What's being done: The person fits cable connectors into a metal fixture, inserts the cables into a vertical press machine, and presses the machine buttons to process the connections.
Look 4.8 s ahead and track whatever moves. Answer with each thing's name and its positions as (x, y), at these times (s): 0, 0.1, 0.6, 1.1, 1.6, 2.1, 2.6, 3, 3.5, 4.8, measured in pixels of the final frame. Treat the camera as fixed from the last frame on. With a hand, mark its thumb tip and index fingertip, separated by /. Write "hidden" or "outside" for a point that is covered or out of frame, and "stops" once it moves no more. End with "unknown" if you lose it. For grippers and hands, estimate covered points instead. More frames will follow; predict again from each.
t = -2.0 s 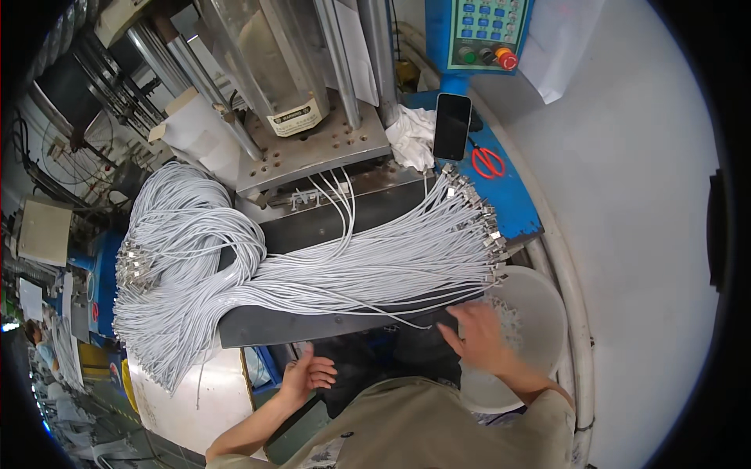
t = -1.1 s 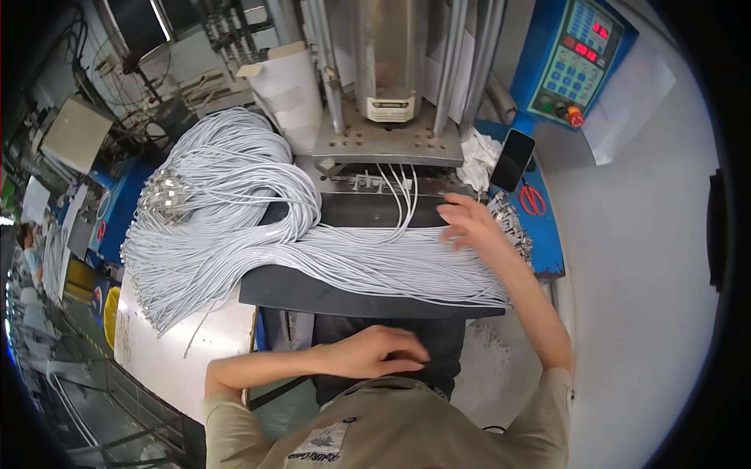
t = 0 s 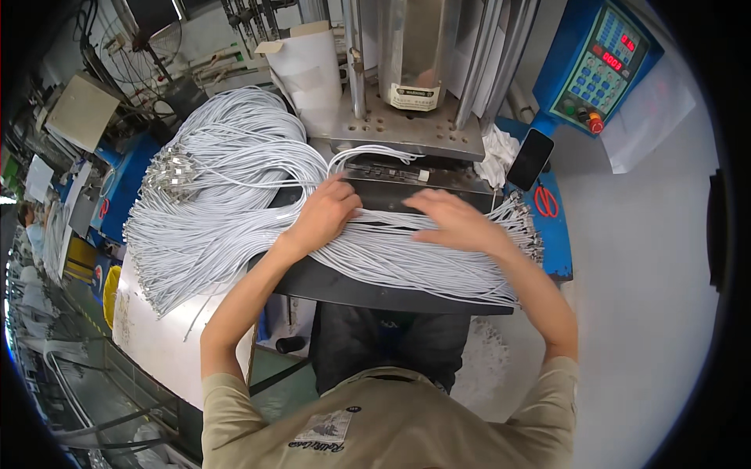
metal fixture bar: (393, 174) (393, 174) (393, 174) (393, 174) (393, 174) (393, 174) (393, 174) (407, 191) (420, 234) (414, 251)
small bunch of white cables: (364, 151) (360, 154) (426, 185) stops
small bunch of white cables: hidden (365, 211) (396, 217) (384, 187) (408, 221) (434, 240) (390, 313) (374, 317) (387, 317) (387, 319)
left hand: (356, 212)/(356, 206) (352, 213)/(350, 206) (361, 226)/(375, 217) (306, 194)/(303, 183) (382, 228)/(386, 208) (401, 307)/(404, 287) (409, 264)/(413, 268) (384, 256)/(396, 264) (412, 281)/(410, 281) (404, 267)/(404, 286)
right hand: (414, 233)/(405, 200) (384, 228)/(379, 204) (422, 226)/(424, 221) (473, 217)/(475, 207) (448, 238)/(449, 217) (482, 195)/(479, 180) (444, 189)/(440, 175) (441, 203)/(446, 190) (421, 239)/(423, 252) (410, 278)/(415, 253)

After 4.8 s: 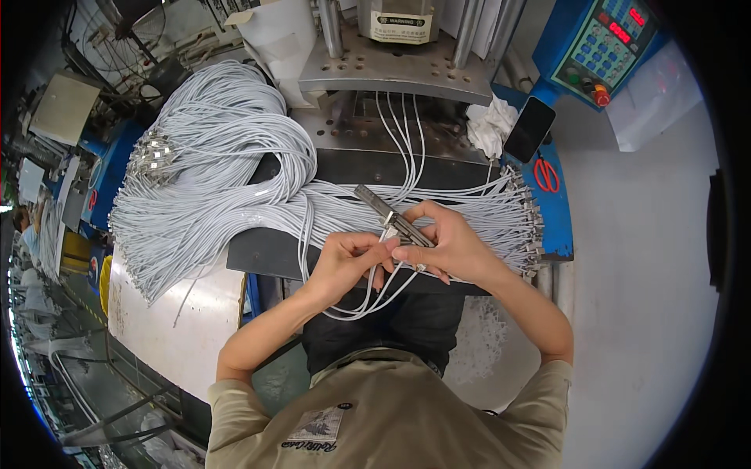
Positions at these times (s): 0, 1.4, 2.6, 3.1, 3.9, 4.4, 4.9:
metal fixture bar: (402, 225) (460, 199) (460, 199) (468, 202) (470, 192) (472, 187) hidden
small bunch of white cables: (412, 150) (412, 150) (223, 161) (255, 136) (260, 128) hidden hidden
small bunch of white cables: (375, 299) (423, 250) (423, 250) (423, 250) (439, 224) (448, 210) (412, 178)
left hand: (392, 243)/(392, 264) (377, 166)/(367, 149) (204, 137)/(221, 151) (259, 124)/(266, 148) (256, 114)/(254, 127) (448, 254)/(447, 241) (425, 140)/(413, 141)
right hand: (397, 256)/(404, 228) (453, 161)/(465, 155) (392, 135)/(412, 124) (489, 219)/(493, 212) (462, 214)/(481, 206) (505, 195)/(507, 206) (437, 89)/(440, 80)

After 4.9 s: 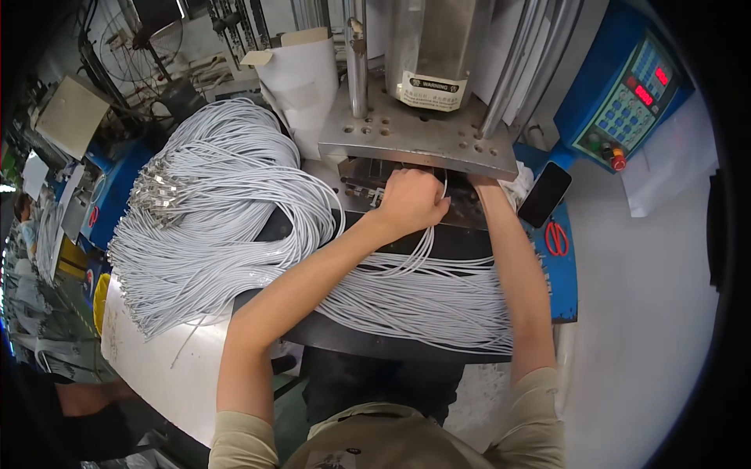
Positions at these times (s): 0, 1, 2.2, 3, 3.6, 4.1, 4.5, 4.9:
small bunch of white cables: (425, 240) (446, 230) (428, 215) (432, 219) (351, 180) (362, 186) (366, 186) (372, 192)
small bunch of white cables: hidden hidden hidden hidden hidden hidden (376, 244) (426, 257)
white plastic molding runner: (378, 197) (378, 197) (378, 197) (378, 197) (378, 197) (395, 229) hidden hidden
left hand: (443, 206)/(430, 206) (463, 215)/(441, 169) (327, 322)/(338, 349) (463, 318)/(465, 309) (360, 255)/(352, 244) (366, 250)/(357, 243) (362, 244)/(352, 241) (353, 255)/(348, 248)
right hand: (454, 147)/(458, 136) (450, 182)/(446, 161) (460, 312)/(455, 287) (448, 232)/(437, 211) (435, 239)/(438, 234) (413, 228)/(413, 227) (400, 257)/(399, 237) (508, 267)/(502, 258)

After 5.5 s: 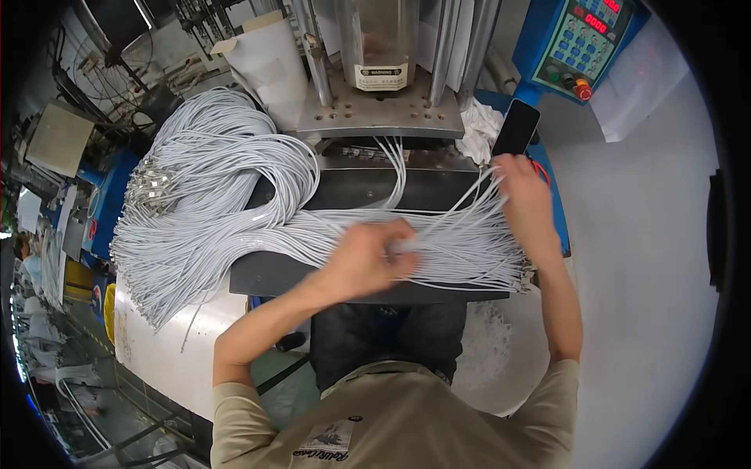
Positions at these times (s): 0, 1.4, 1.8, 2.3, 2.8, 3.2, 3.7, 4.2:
metal fixture bar: (366, 152) (404, 215) (400, 221) (397, 226) (399, 230) (410, 239) (450, 207) (450, 207)
small bunch of white cables: (397, 170) (397, 170) (397, 170) (397, 170) (397, 170) (397, 170) (391, 146) (362, 160)
small bunch of white cables: (446, 225) (368, 309) (368, 309) (379, 313) (382, 314) (403, 307) (425, 257) (425, 257)
left hand: (410, 262)/(409, 245) (400, 267)/(394, 267) (400, 266)/(397, 269) (392, 262)/(396, 269) (383, 255)/(396, 269) (388, 259)/(399, 266) (409, 158)/(407, 158) (371, 161)/(380, 174)
right hand: (503, 185)/(499, 175) (398, 219)/(402, 234) (400, 220)/(401, 243) (397, 236)/(398, 245) (398, 264)/(402, 243) (415, 255)/(415, 236) (420, 110)/(424, 96) (414, 99)/(411, 101)

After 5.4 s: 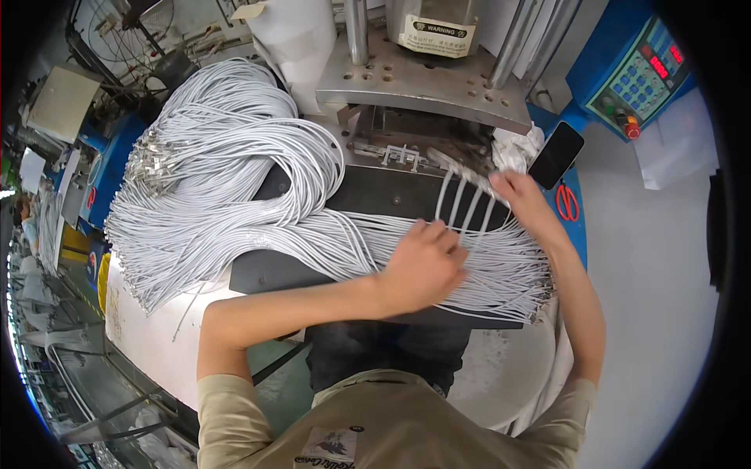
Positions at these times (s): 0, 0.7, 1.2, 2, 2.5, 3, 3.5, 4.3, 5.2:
small bunch of white cables: (461, 217) (442, 182) (438, 178) (442, 183) (442, 183) (442, 183) (388, 156) (371, 135) (468, 201)
small bunch of white cables: hidden hidden hidden hidden hidden hidden hidden (388, 195) (378, 313)
left hand: (465, 277)/(462, 260) (450, 150)/(429, 110) (451, 198)/(442, 135) (308, 301)/(321, 325) (432, 378)/(441, 384) (555, 446)/(528, 450) (369, 221)/(390, 206) (362, 210)/(355, 201) (419, 275)/(417, 278)
right hand: (491, 179)/(497, 192) (456, 127)/(449, 108) (451, 175)/(451, 134) (476, 313)/(471, 282) (467, 321)/(466, 283) (470, 336)/(484, 279) (408, 173)/(409, 161) (421, 219)/(417, 196) (460, 192)/(453, 160)

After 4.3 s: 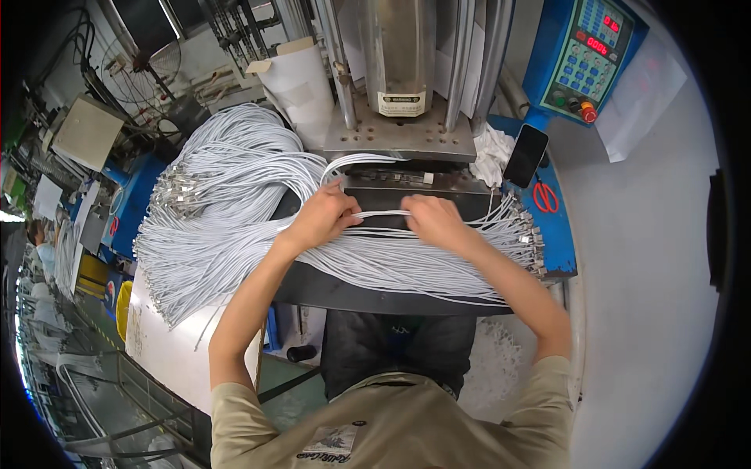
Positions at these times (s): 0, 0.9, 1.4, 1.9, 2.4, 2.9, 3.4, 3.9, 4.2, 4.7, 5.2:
metal fixture bar: (399, 178) (399, 178) (442, 222) (420, 241) (415, 241) (419, 240) (413, 243) (414, 256) (430, 254) (461, 226) (461, 226)
small bunch of white cables: (356, 159) (413, 185) (413, 185) (413, 185) (413, 185) (413, 185) (413, 185) (413, 185) (413, 185) (410, 165) (377, 181)
small bunch of white cables: (381, 213) (381, 315) (388, 313) (384, 319) (390, 320) (386, 321) (386, 321) (392, 321) (418, 318) (432, 275) (432, 275)
left hand: (357, 222)/(350, 216) (408, 269)/(407, 273) (405, 270)/(405, 268) (411, 286)/(410, 280) (405, 277)/(404, 273) (392, 264)/(393, 274) (392, 270)/(396, 278) (394, 263)/(408, 281) (397, 268)/(406, 273) (423, 177)/(423, 179) (381, 193)/(388, 204)
right hand: (409, 227)/(404, 209) (438, 198)/(428, 173) (450, 229)/(454, 215) (411, 236)/(417, 251) (416, 231)/(413, 253) (409, 258)/(417, 249) (407, 269)/(416, 253) (413, 273)/(418, 263) (432, 263)/(438, 260) (429, 128)/(433, 113) (427, 135)/(431, 147)

